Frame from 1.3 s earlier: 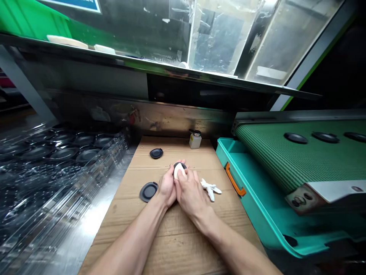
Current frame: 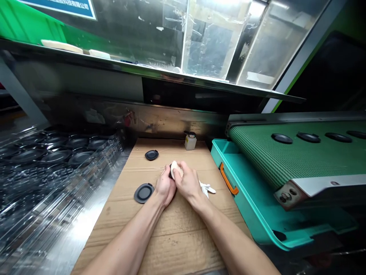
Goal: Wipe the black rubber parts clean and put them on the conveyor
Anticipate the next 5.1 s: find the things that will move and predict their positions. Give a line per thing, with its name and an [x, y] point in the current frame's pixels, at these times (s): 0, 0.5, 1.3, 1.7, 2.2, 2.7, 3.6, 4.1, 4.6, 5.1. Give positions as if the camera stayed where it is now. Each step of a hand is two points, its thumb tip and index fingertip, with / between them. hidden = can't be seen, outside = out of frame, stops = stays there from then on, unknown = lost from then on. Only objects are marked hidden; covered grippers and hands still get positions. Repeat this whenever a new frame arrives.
black round rubber part: [172, 171] [173, 171] [173, 170] [173, 172] [179, 176] [177, 172] [171, 171] [172, 171] [170, 170] [176, 173]
round white sponge pad: [176, 169] [174, 172] [197, 163] [190, 169] [189, 183] [183, 179] [198, 166] [195, 167] [198, 173] [198, 173]
crumpled white cloth: [206, 189] [206, 189] [206, 189] [206, 189] [206, 189] [206, 189] [206, 189] [206, 189] [193, 184] [179, 176]
left hand: [170, 166]/[177, 162] [171, 166]/[178, 161] [167, 166]/[175, 163] [166, 166]/[175, 163] [175, 167]/[182, 166] [175, 168]/[183, 167] [167, 167]/[177, 164] [168, 166]/[177, 162] [164, 167]/[173, 164] [174, 168]/[181, 166]
right hand: [177, 170]/[176, 165] [175, 170]/[176, 166] [192, 167]/[193, 165] [188, 168]/[188, 166] [184, 178]/[184, 179] [182, 175]/[180, 175] [199, 163]/[200, 162] [198, 164]/[198, 162] [195, 184]/[195, 183] [180, 176]/[175, 174]

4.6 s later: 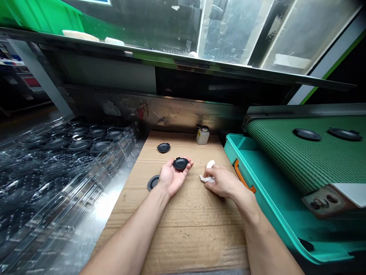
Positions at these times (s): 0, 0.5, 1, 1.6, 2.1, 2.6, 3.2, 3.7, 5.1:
black round rubber part: [181, 163] [187, 166] [186, 168] [188, 169] [187, 169] [183, 166] [181, 166] [181, 164] [191, 171]
crumpled white cloth: [206, 179] [191, 169] [188, 172] [191, 171] [190, 172] [209, 193] [208, 200] [206, 198] [196, 174]
left hand: [175, 159]/[184, 157] [185, 162]/[192, 160] [187, 163]/[195, 162] [188, 162]/[195, 160] [187, 163]/[195, 161] [179, 161]/[188, 158] [176, 160]/[187, 155] [177, 156]/[184, 151] [187, 160]/[195, 160]
right hand: [206, 179]/[206, 178] [191, 169]/[186, 168] [189, 168]/[186, 169] [191, 168]/[187, 169] [190, 174]/[189, 179] [200, 182]/[202, 187] [209, 169]/[211, 163] [200, 194]/[201, 194] [193, 172]/[190, 176]

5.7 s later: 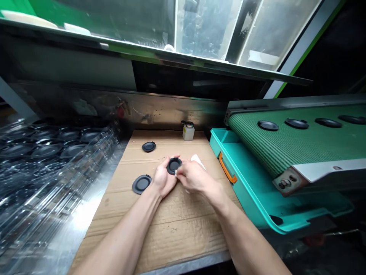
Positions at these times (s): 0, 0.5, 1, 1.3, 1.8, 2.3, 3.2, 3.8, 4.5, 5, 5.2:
black round rubber part: [174, 166] [170, 163] [166, 160] [166, 159] [168, 160] [167, 160] [171, 159] [174, 162] [172, 162] [173, 162] [176, 160]
round white sponge pad: [197, 160] [193, 160] [182, 155] [175, 168] [167, 168] [180, 155] [179, 172] [177, 170] [188, 152] [193, 157] [193, 157]
crumpled white cloth: [177, 173] [196, 195] stops
left hand: [169, 157]/[177, 155] [165, 155]/[174, 151] [162, 155]/[169, 152] [161, 154]/[167, 150] [163, 155]/[169, 152] [162, 156]/[168, 151] [167, 156]/[177, 153] [168, 158]/[175, 156] [166, 157]/[173, 155] [167, 157]/[175, 154] [175, 157]/[175, 151]
right hand: [179, 176]/[179, 181] [192, 162]/[194, 158] [179, 164]/[178, 158] [173, 173]/[172, 162] [170, 172]/[170, 176] [181, 158]/[180, 154] [181, 170]/[176, 166] [179, 164]/[176, 163] [189, 152]/[189, 147] [194, 155]/[194, 153] [194, 155]/[195, 153]

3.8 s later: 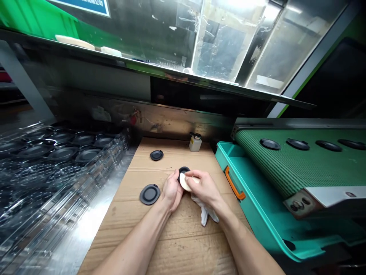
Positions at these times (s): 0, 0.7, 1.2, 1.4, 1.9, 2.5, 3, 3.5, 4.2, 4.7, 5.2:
black round rubber part: [184, 173] [181, 172] [182, 173] [185, 171] [192, 174] [182, 172] [172, 176] [149, 154] [142, 177] [148, 193] [137, 194]
black round rubber part: [150, 194] [150, 194] [150, 194] [150, 194] [150, 194] [150, 194] [150, 194] [150, 194] [150, 194] [149, 197] [137, 198]
round white sponge pad: [186, 181] [197, 164] [201, 169] [201, 168] [202, 168] [183, 179] [199, 170] stops
left hand: [178, 169]/[184, 167] [176, 167]/[183, 166] [177, 167]/[185, 165] [186, 168]/[186, 162] [201, 185]/[186, 157] [178, 167]/[187, 166] [178, 172]/[178, 170] [158, 154]/[154, 151] [153, 173]/[148, 170] [160, 197]/[149, 183] [142, 208]/[154, 187]
right hand: [189, 175]/[185, 173] [198, 163]/[198, 159] [202, 166]/[202, 164] [202, 167]/[202, 164] [202, 167]/[202, 164] [184, 175]/[183, 169] [200, 167]/[200, 164] stops

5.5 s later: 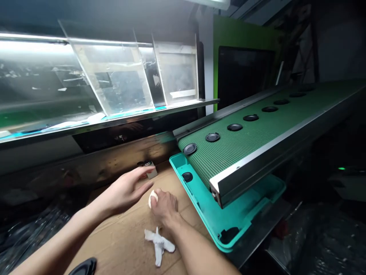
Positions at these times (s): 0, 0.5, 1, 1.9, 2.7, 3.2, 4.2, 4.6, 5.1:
black round rubber part: [190, 149] [185, 151] [124, 221] hidden [125, 224] [125, 228] [130, 225] stops
round white sponge pad: [153, 199] [145, 202] [135, 205] [123, 226] [127, 240] [128, 229] [142, 226] [138, 219] [130, 210]
left hand: [151, 188]/[153, 170] [186, 152]/[179, 142] [123, 216]/[126, 210] [116, 219]/[125, 213] [118, 218]/[128, 210] [122, 218]/[131, 212] [124, 218]/[132, 211] stops
right hand: [154, 198]/[155, 194] [156, 198]/[157, 196] [136, 207]/[138, 197] [127, 220]/[132, 206] [124, 232]/[125, 233] [129, 219]/[129, 217] [138, 222]/[140, 222] [137, 215]/[138, 215] [129, 214]/[135, 207]

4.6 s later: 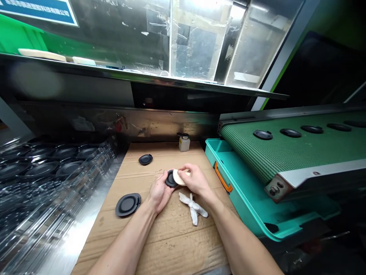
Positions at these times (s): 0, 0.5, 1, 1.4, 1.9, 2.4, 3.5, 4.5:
round white sponge pad: [180, 177] [173, 168] [176, 167] [168, 181] [185, 166] [181, 180] [188, 173] [182, 166]
left hand: [168, 171]/[174, 169] [166, 171]/[175, 167] [164, 171]/[172, 167] [165, 172]/[174, 169] [164, 170]/[172, 169] [161, 171]/[168, 168] [182, 184]/[167, 158] [165, 170]/[171, 169]
right hand: [180, 174]/[179, 174] [174, 170]/[175, 166] [175, 171]/[175, 163] [172, 174]/[172, 166] [187, 162]/[185, 159] [183, 173]/[181, 172] [189, 169]/[188, 170] [183, 169]/[184, 162]

